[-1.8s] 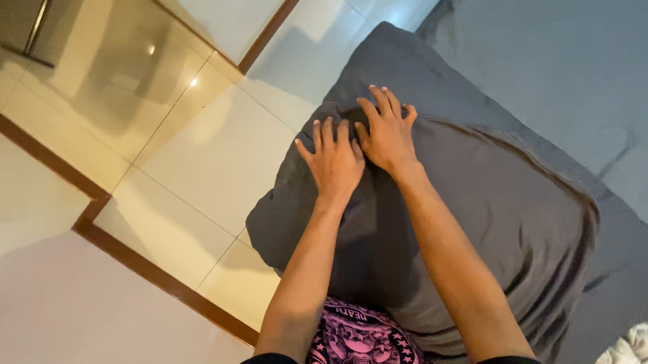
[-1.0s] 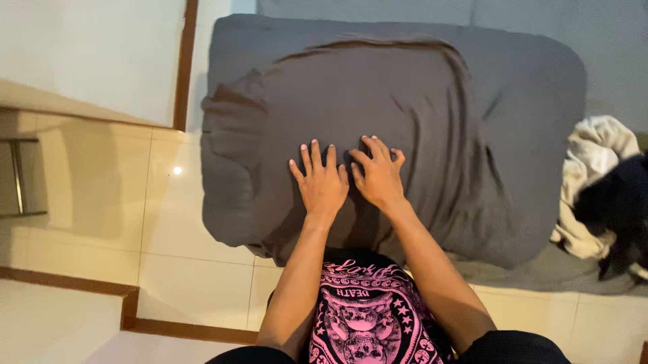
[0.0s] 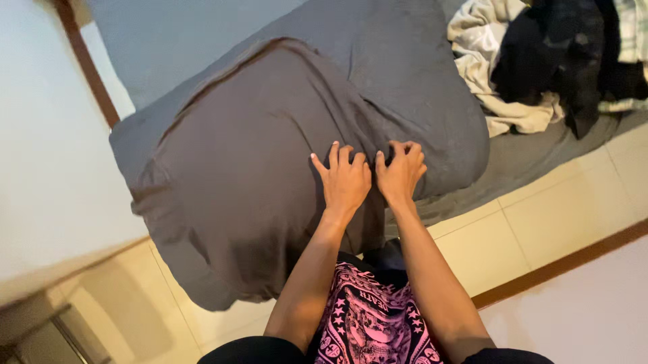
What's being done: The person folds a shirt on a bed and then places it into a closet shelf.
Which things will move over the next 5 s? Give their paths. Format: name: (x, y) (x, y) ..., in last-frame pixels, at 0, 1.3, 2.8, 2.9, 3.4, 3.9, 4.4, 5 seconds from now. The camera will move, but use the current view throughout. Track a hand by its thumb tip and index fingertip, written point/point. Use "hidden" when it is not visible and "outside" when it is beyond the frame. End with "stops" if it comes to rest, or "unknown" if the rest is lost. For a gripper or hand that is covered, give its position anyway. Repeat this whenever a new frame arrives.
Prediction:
dark gray T-shirt: (265, 167) (264, 151) (286, 144) (284, 144) (286, 146) (286, 150) (276, 161) (273, 157)
left hand: (364, 164)/(359, 158) (394, 111)/(391, 100) (397, 87)/(406, 63) (403, 81)/(411, 66) (413, 51)/(410, 42) (412, 52)/(420, 32) (369, 55)/(364, 37) (329, 34)/(323, 37)
right hand: (380, 153)/(392, 141) (419, 123)/(419, 118) (420, 89)/(416, 84) (411, 83)/(412, 78) (434, 64)/(437, 58) (435, 67)/(442, 55) (387, 64)/(395, 48) (383, 38)/(386, 37)

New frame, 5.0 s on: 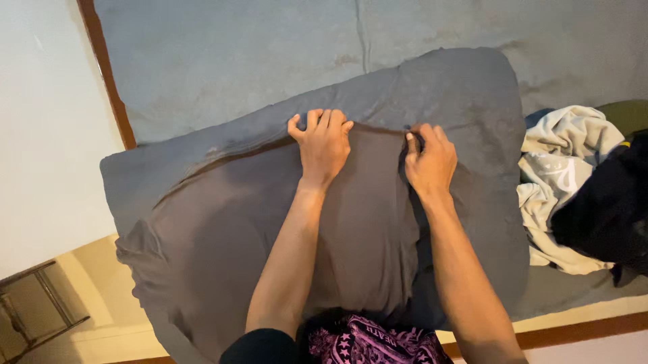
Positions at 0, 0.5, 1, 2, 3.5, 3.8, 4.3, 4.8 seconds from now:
dark gray T-shirt: (273, 238) (278, 227) (288, 227) (261, 244) (258, 274) (246, 283) (247, 282) (248, 269)
left hand: (350, 122)/(342, 125) (414, 152)/(408, 133) (415, 148)/(417, 136) (409, 244)/(409, 240) (348, 316)/(352, 316) (348, 308)/(351, 305) (351, 306)/(360, 297) (361, 287)/(359, 283)
right hand: (408, 133)/(412, 132) (435, 159)/(444, 156) (452, 162)/(466, 157) (422, 238)/(424, 241) (348, 329)/(356, 325) (364, 342)/(369, 341) (374, 336)/(378, 331) (398, 318)/(406, 313)

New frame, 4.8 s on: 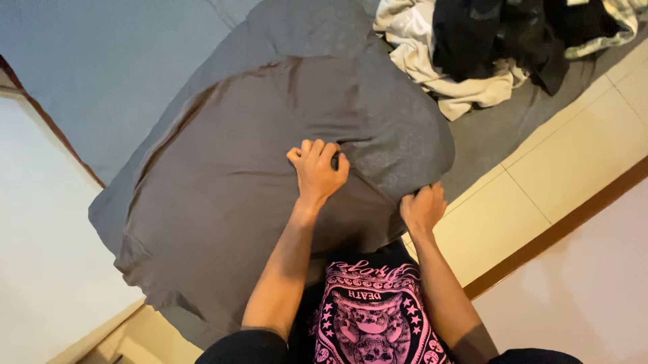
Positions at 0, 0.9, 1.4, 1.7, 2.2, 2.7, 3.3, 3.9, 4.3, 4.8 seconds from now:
dark gray T-shirt: (248, 192) (245, 162) (248, 150) (248, 141) (249, 142) (251, 143) (252, 150) (251, 166) stops
left hand: (343, 155)/(338, 151) (340, 78)/(335, 74) (326, 47)/(319, 46) (320, 33)/(313, 30) (314, 26)/(308, 28) (316, 29)/(307, 22) (345, 92)/(334, 68) (302, 189)/(281, 172) (280, 225)/(256, 215) (250, 171)/(233, 159)
right hand: (411, 198)/(418, 193) (354, 94)/(369, 85) (351, 45)/(358, 45) (347, 32)/(352, 32) (357, 79)/(364, 80) (356, 82)/(375, 76) (357, 97)/(374, 71) (317, 174)/(310, 151) (285, 208)/(275, 183) (259, 169)/(243, 151)

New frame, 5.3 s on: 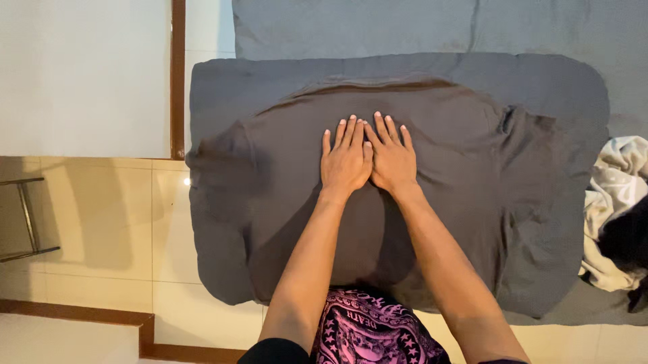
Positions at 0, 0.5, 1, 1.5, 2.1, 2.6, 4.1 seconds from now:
left hand: (367, 145)/(359, 122) (342, 124)/(329, 97) (390, 140)/(385, 117) (402, 132)/(392, 104) (472, 171)/(476, 141) (361, 152)/(351, 127) (311, 232)/(298, 208)
right hand: (368, 150)/(367, 123) (403, 122)/(412, 98) (389, 142)/(395, 116) (456, 137)/(465, 114) (483, 156)/(492, 135) (367, 147)/(364, 126) (317, 236)/(309, 216)

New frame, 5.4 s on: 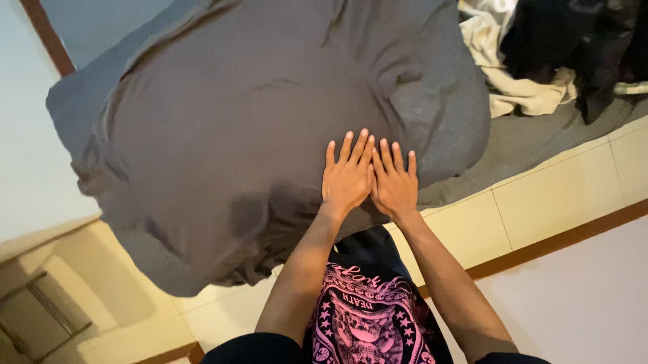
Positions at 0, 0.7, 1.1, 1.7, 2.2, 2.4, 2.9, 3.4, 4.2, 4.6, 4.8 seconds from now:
dark gray T-shirt: (253, 131) (253, 131) (253, 131) (268, 78) (293, 53) (303, 52) (319, 43) (316, 66) (301, 68) (291, 59) (286, 65)
left hand: (371, 166)/(370, 138) (249, 181)/(219, 169) (225, 203)/(195, 203) (232, 192)/(227, 196) (281, 175)/(274, 174) (299, 171)/(292, 170) (348, 177)/(339, 178) (322, 194)/(307, 200) (278, 183)/(268, 188) (237, 149)/(233, 154) (238, 133)/(236, 147)
right hand: (371, 171)/(375, 149) (252, 180)/(237, 162) (221, 195)/(198, 191) (210, 136)/(201, 137) (258, 104)/(248, 107) (283, 97)/(271, 100) (336, 130)/(322, 135) (321, 177)/(313, 175) (278, 166)/(261, 168) (225, 128)/(210, 132) (186, 130)/(170, 127)

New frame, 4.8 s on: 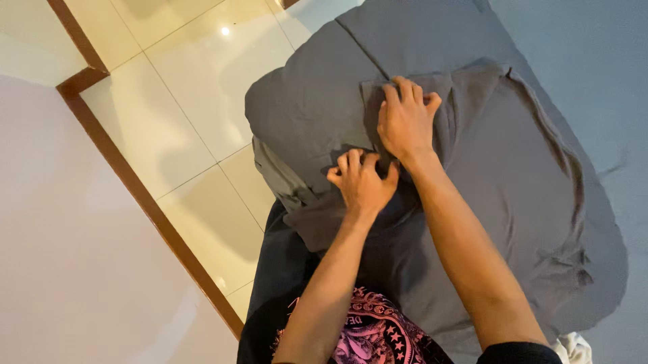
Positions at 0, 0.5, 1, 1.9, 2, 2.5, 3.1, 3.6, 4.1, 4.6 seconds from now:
dark gray T-shirt: (461, 197) (447, 199) (429, 195) (430, 203) (430, 203) (431, 202) (430, 209) (449, 214) (447, 211) (454, 213)
left hand: (393, 163)/(376, 159) (386, 163)/(378, 163) (403, 187)/(411, 174) (416, 206)/(422, 201) (418, 211)/(424, 207) (420, 201)/(412, 195) (430, 197)/(418, 199) (421, 131)/(420, 125) (432, 114)/(422, 113) (448, 150)/(456, 128)
right hand: (386, 106)/(387, 88) (404, 98)/(406, 89) (479, 135)/(470, 149) (504, 178)/(506, 173) (505, 179)/(506, 174) (492, 175)/(499, 180) (497, 165)/(500, 167) (473, 88)/(485, 90) (487, 85)/(482, 91) (491, 99)/(487, 110)

